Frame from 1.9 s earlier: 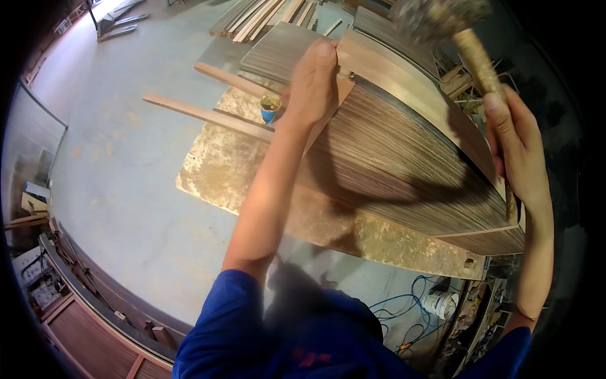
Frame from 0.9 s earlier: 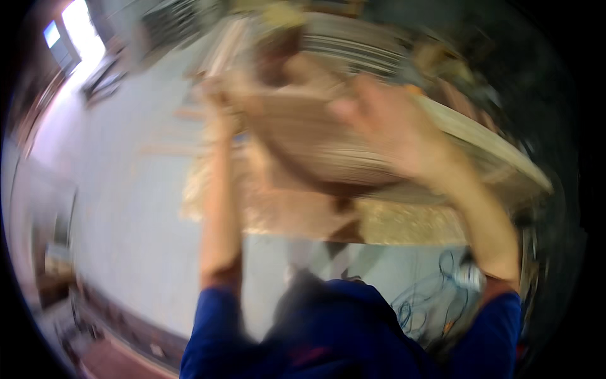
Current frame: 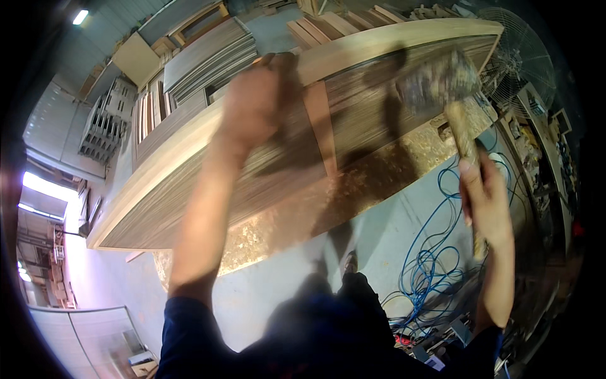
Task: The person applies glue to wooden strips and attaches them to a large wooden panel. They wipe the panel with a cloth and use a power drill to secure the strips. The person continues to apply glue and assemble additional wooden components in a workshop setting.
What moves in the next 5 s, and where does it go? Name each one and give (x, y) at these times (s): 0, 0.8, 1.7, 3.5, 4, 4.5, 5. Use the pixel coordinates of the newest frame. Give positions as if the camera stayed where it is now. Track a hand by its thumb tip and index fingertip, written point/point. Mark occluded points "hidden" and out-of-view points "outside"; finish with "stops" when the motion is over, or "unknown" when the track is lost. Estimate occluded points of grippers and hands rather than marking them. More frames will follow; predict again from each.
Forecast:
large framed wooden panel: (298, 123) (300, 124) (309, 120) (316, 118) (265, 141) (307, 128) (382, 88)
wooden-handled mallet: (456, 118) hidden (336, 29) hidden (325, 15) (452, 78) (487, 146)
left hand: (301, 79)/(279, 64) (240, 82)/(247, 66) (237, 80)/(229, 97) (211, 86)/(204, 90) (226, 89)/(216, 93) (306, 47)/(297, 52) (298, 62)/(297, 37)
right hand: (463, 157)/(457, 153) (376, 24)/(394, 21) (388, 58)/(394, 50) unknown

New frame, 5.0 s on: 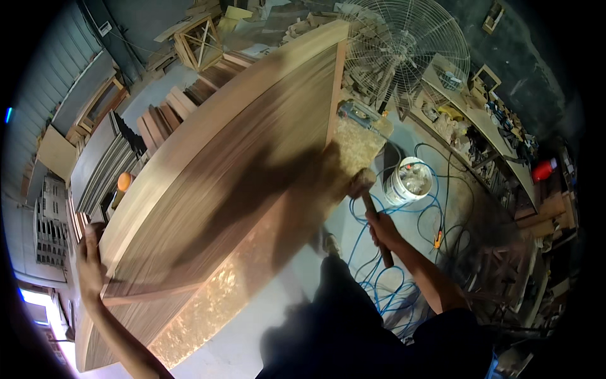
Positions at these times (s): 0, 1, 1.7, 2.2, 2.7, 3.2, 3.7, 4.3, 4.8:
large framed wooden panel: (213, 194) (282, 118) (299, 108) (298, 104) (292, 108) (193, 186) (128, 279) (121, 321) (123, 347)
wooden-handled mallet: (369, 204) (383, 156) (337, 141) (340, 122) hidden hidden hidden hidden hidden
smartphone: hidden hidden (294, 94) (294, 94) (288, 121) (295, 124) (295, 124) hidden hidden
left hand: (104, 249)/(95, 221) (302, 54)/(270, 53) (291, 28)/(268, 77) (286, 26)/(262, 77) (276, 37)/(245, 85) (268, 69)/(233, 94) (92, 342)/(83, 327) (86, 336)/(93, 322) (86, 321)/(88, 311)
right hand: (368, 214)/(371, 226) (385, 164)/(389, 169) (350, 156)/(352, 147) (344, 127)/(346, 124) (294, 131)/(290, 125) (312, 90)/(306, 89) unknown

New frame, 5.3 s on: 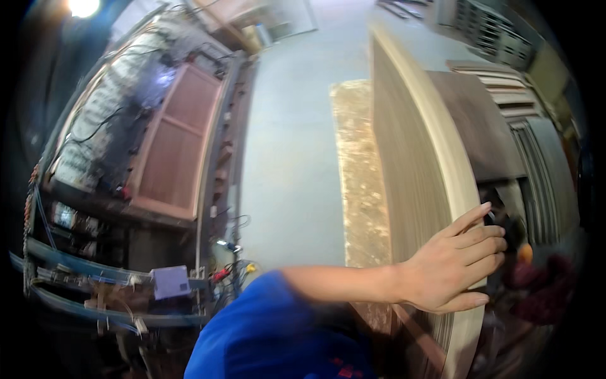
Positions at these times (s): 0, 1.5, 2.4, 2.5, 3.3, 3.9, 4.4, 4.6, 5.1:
large framed wooden panel: (426, 208) hidden (419, 334) (421, 334) (415, 346) (437, 320) (439, 311) (440, 307) (443, 289)
maroon cloth: (542, 287) hidden (434, 365) (408, 345) (392, 280) (428, 231) stops
metal putty scraper: hidden hidden (485, 197) (480, 193) (419, 247) (470, 195) (470, 198) (466, 197) (461, 184)

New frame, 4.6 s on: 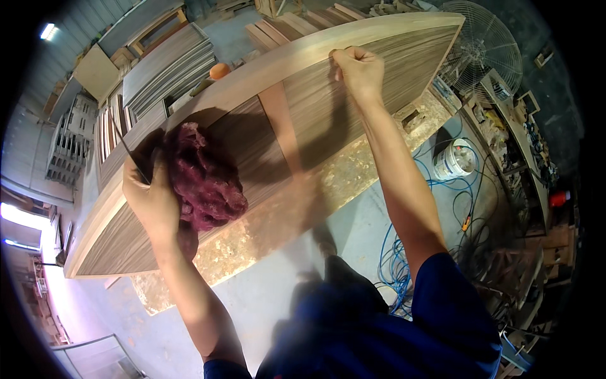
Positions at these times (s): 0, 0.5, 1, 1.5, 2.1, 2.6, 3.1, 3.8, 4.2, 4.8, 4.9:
large framed wooden panel: (275, 128) (260, 133) (445, 148) stops
maroon cloth: (205, 180) (204, 182) (206, 247) (135, 255) (165, 298) (163, 301) (144, 259) (144, 259) hidden hidden hidden
metal putty scraper: (134, 161) (124, 170) (146, 299) (88, 275) (138, 321) (138, 305) (154, 231) hidden hidden hidden hidden
left hand: (161, 150)/(158, 134) (158, 155)/(149, 144) (143, 290)/(147, 279) (90, 271)/(92, 264) (137, 315)/(144, 309) (141, 305)/(144, 300) (156, 248)/(157, 239) (149, 282)/(144, 277) (238, 269)/(240, 267) (315, 270)/(311, 269) (317, 279)/(313, 277)
right hand: (336, 54)/(338, 65) (394, 127)/(393, 113) (171, 285)/(147, 269) (105, 277)/(94, 276) (139, 315)/(131, 306) (153, 318)/(150, 297) (194, 313)/(198, 308) (257, 315)/(259, 308) (268, 291)/(269, 286) (348, 352)/(346, 351) (358, 351)/(356, 350)

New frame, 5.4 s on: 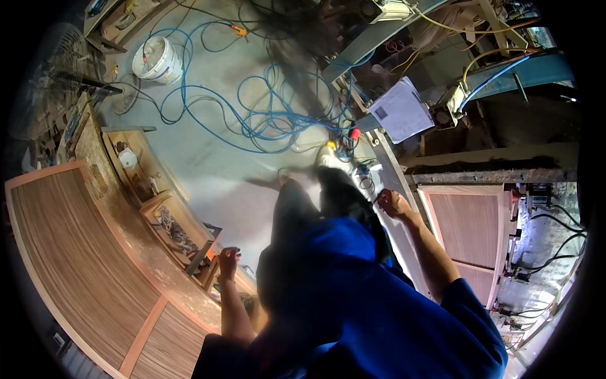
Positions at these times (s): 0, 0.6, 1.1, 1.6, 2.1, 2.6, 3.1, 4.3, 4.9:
left hand: (235, 249)/(237, 248) (240, 225)/(240, 226) (285, 195)/(284, 197) (306, 188)/(299, 191) (270, 207)/(263, 209) (218, 214)/(218, 215) (193, 115)/(196, 119) (163, 66)/(165, 68) (165, 54)/(165, 57)
right hand: (381, 198)/(381, 199) (385, 219)/(385, 221) (393, 247)/(390, 248) (370, 262)/(367, 263) (409, 203)/(406, 204) (356, 179)/(355, 181) (332, 184)/(333, 188) (267, 103)/(264, 107) (220, 128)/(224, 138)

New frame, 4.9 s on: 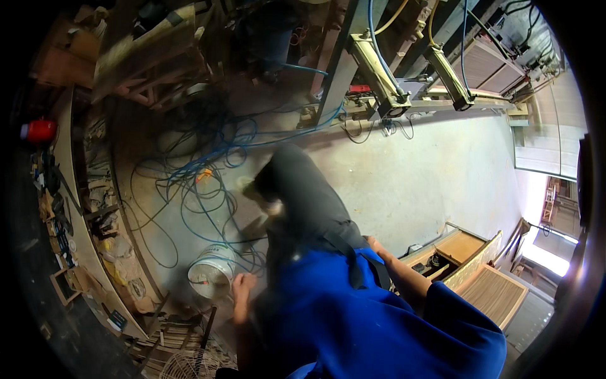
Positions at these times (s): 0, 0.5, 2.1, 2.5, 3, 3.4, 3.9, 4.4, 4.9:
large framed wooden panel: (490, 296) (490, 296) (490, 296) (459, 361) (435, 368) (442, 327) (471, 288) (514, 269) (551, 204)
left hand: (248, 275)/(250, 275) (267, 271)/(269, 273) (523, 317)/(527, 318) (496, 336)/(495, 336) (501, 318)/(502, 321) (476, 309)/(473, 308) (446, 298)/(437, 302) (485, 221)/(482, 227) (507, 146)/(502, 150)
right hand: (357, 244)/(359, 242) (378, 263)/(379, 263) (428, 326)/(425, 325) outside outside unknown

